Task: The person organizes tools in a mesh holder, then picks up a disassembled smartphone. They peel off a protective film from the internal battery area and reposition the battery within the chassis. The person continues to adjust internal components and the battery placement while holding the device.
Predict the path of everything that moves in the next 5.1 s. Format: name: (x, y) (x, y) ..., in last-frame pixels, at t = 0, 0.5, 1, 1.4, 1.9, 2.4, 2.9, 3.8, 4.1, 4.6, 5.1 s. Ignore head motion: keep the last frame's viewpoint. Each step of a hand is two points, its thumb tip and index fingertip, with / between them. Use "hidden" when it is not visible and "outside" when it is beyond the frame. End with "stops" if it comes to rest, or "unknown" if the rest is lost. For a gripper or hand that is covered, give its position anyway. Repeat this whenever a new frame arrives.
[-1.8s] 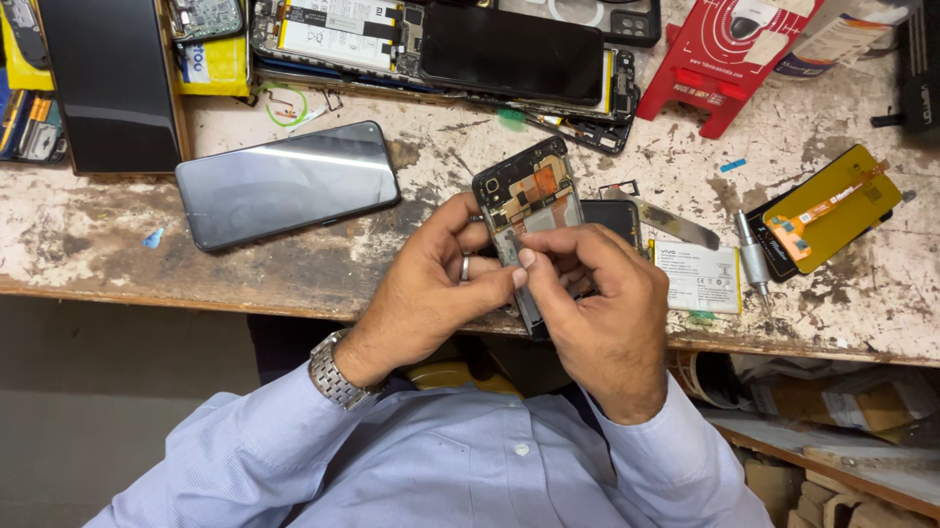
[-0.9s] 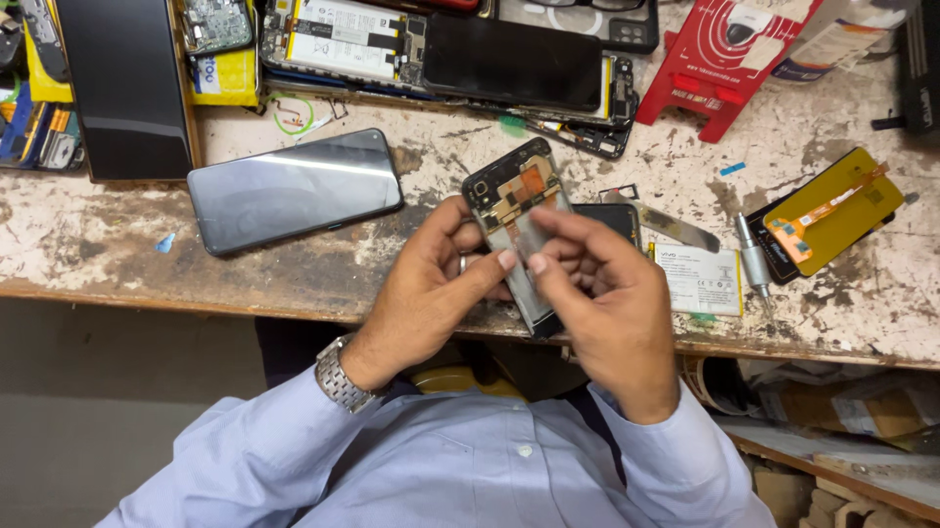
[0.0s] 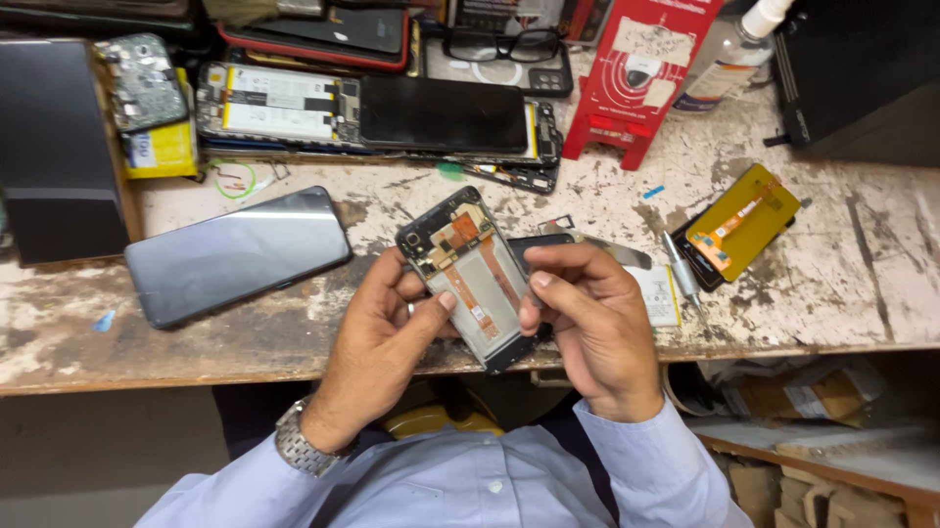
small metal blade piece: hidden hidden hidden hidden hidden hidden hidden hidden hidden (499, 277) (451, 324)
right hand: (545, 281)/(538, 261) (563, 272)/(563, 258) (602, 252)/(581, 243) (585, 264)/(582, 242) (613, 257)/(622, 238) (668, 212)/(696, 203) (609, 202)/(610, 188) (635, 189)/(632, 168) (626, 214)/(630, 186) (512, 295)/(514, 269) (464, 333)/(464, 315)

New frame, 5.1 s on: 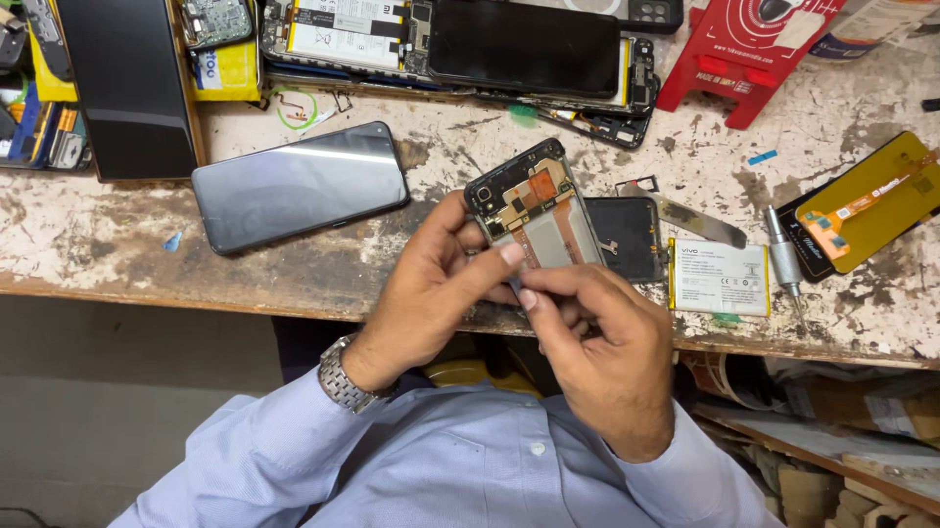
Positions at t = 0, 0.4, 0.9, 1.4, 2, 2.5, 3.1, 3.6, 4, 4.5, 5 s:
opened smartphone chassis with orange flex cables: (539, 230) (545, 235) (548, 234) (551, 234) (546, 227) (541, 224) (538, 226) (540, 231) (530, 218) (525, 221) (511, 228)
small metal blade piece: (517, 283) (537, 258) (516, 247) (518, 251) (520, 265) (528, 283) (538, 310) (542, 321) (582, 278) (631, 224) (680, 170)
left hand: (506, 252)/(515, 200) (501, 258)/(518, 203) (503, 259)/(525, 214) (504, 258)/(527, 210) (498, 252)/(519, 199) (494, 247)/(515, 200) (491, 244)/(512, 199) (491, 244)/(512, 197) (482, 236)/(497, 184) (490, 238)/(494, 182) (475, 234)/(471, 181)
right hand: (531, 294)/(532, 275) (549, 275)/(551, 257) (529, 265)/(531, 248) (532, 264)/(535, 252) (536, 279)/(536, 265) (542, 302)/(540, 286) (554, 326)/(550, 311) (558, 334)/(554, 321) (554, 324)/(548, 314) (540, 311)/(537, 304) (698, 170)/(705, 158)

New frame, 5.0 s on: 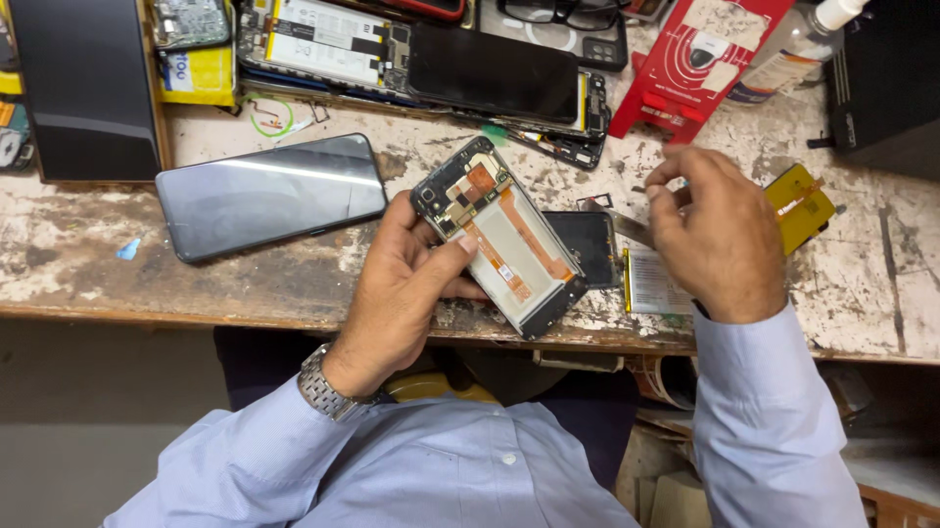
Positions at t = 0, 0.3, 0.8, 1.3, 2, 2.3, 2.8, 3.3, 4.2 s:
opened smartphone chassis with orange flex cables: (498, 235) (503, 243) (497, 241) (511, 252) stops
small metal blade piece: (639, 189) (633, 207) (557, 267) (533, 272) (510, 257) (508, 256) (510, 256) (511, 258) (517, 263)
left hand: (465, 239)/(460, 190) (470, 244)/(461, 192) (475, 252)/(449, 149) (462, 229)/(480, 181) (478, 243)/(495, 186) (480, 248)/(490, 183) stops
right hand: (655, 190)/(659, 180) (650, 217)/(657, 191) (571, 278)/(577, 264) (544, 282)/(550, 260) (517, 270)/(525, 249) (519, 269)/(525, 248) (521, 272)/(525, 248) (522, 273)/(526, 252) (525, 274)/(530, 257)

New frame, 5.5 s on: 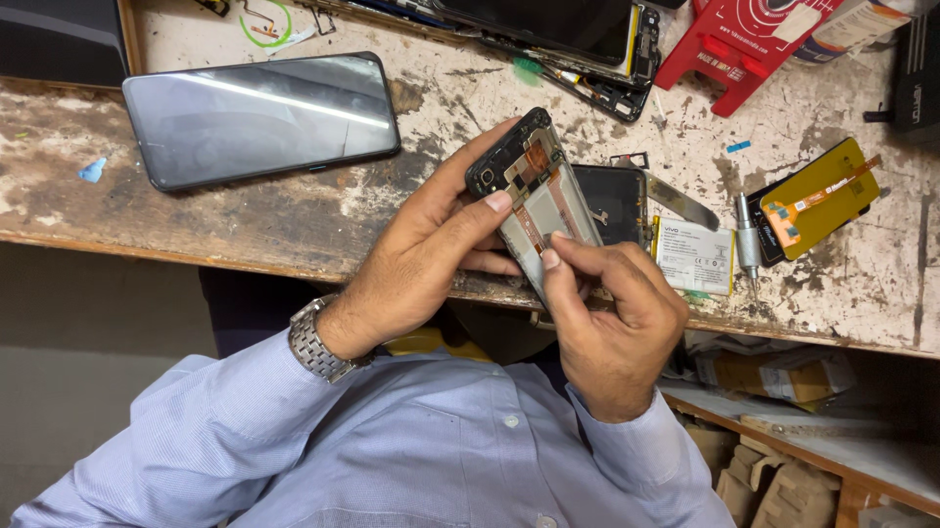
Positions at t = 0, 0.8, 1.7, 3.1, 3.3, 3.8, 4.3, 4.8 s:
small metal blade piece: (546, 241) (551, 250) (554, 256) (555, 261) (582, 255) (564, 258) stops
right hand: (553, 254)/(561, 237) (557, 261)/(562, 246) (561, 269)/(565, 251) (568, 272)/(572, 255) (587, 267)/(592, 253) (573, 269)/(576, 254) stops

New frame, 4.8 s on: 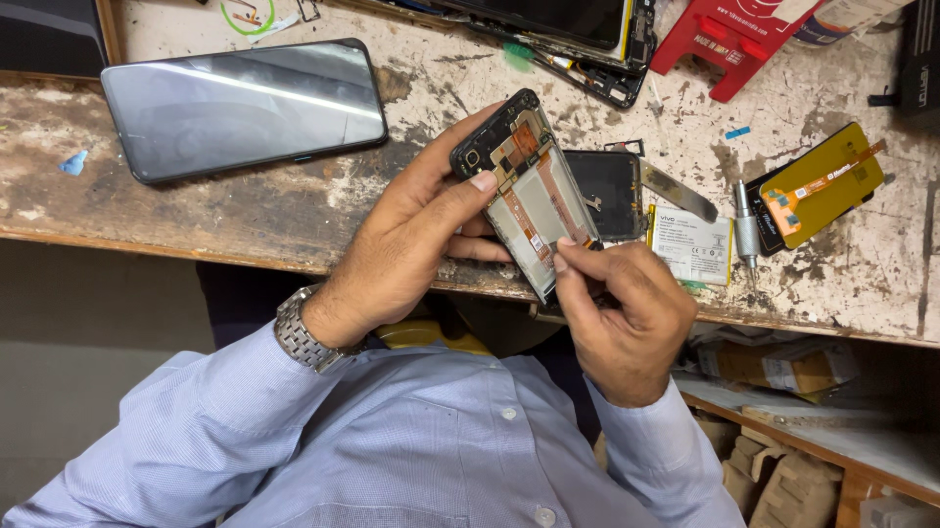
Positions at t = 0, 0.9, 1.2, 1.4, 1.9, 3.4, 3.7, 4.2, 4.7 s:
small metal blade piece: (555, 246) (558, 254) (559, 256) (570, 246) (511, 203) (519, 221) (520, 226) (525, 235) (531, 244)
right hand: (563, 259)/(569, 245) (564, 265)/(569, 247) (567, 269)/(571, 250) (574, 257)/(580, 239) (524, 220)/(530, 199) (529, 234)/(533, 216) (530, 241)/(532, 224) (535, 247)/(537, 231) (541, 258)/(544, 241)

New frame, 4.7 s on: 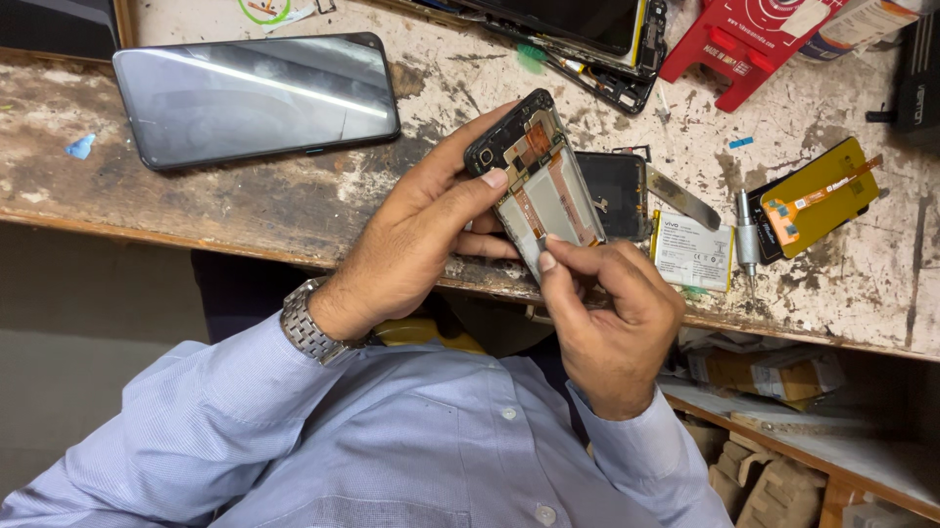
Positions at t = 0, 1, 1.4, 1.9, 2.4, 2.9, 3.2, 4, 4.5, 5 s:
small metal blade piece: (542, 245) (551, 257) (550, 263) (554, 269) (556, 277) (583, 272) (585, 257) (568, 244) stops
left hand: (497, 176)/(513, 108) (498, 176)/(514, 108) (497, 174)/(514, 106) (498, 173)/(514, 106) (496, 175)/(514, 109) (492, 170)/(511, 110) (477, 181)/(487, 111) (467, 222)/(460, 129) (465, 224)/(457, 133) (469, 235)/(458, 138)
right hand: (551, 259)/(555, 242) (559, 269)/(564, 251) (559, 279)/(563, 259) (565, 283)/(565, 263) (569, 290)/(567, 270) (590, 285)/(592, 270) (591, 272)/(601, 251) (574, 256)/(583, 240) (569, 255)/(579, 241) (567, 260)/(576, 248)

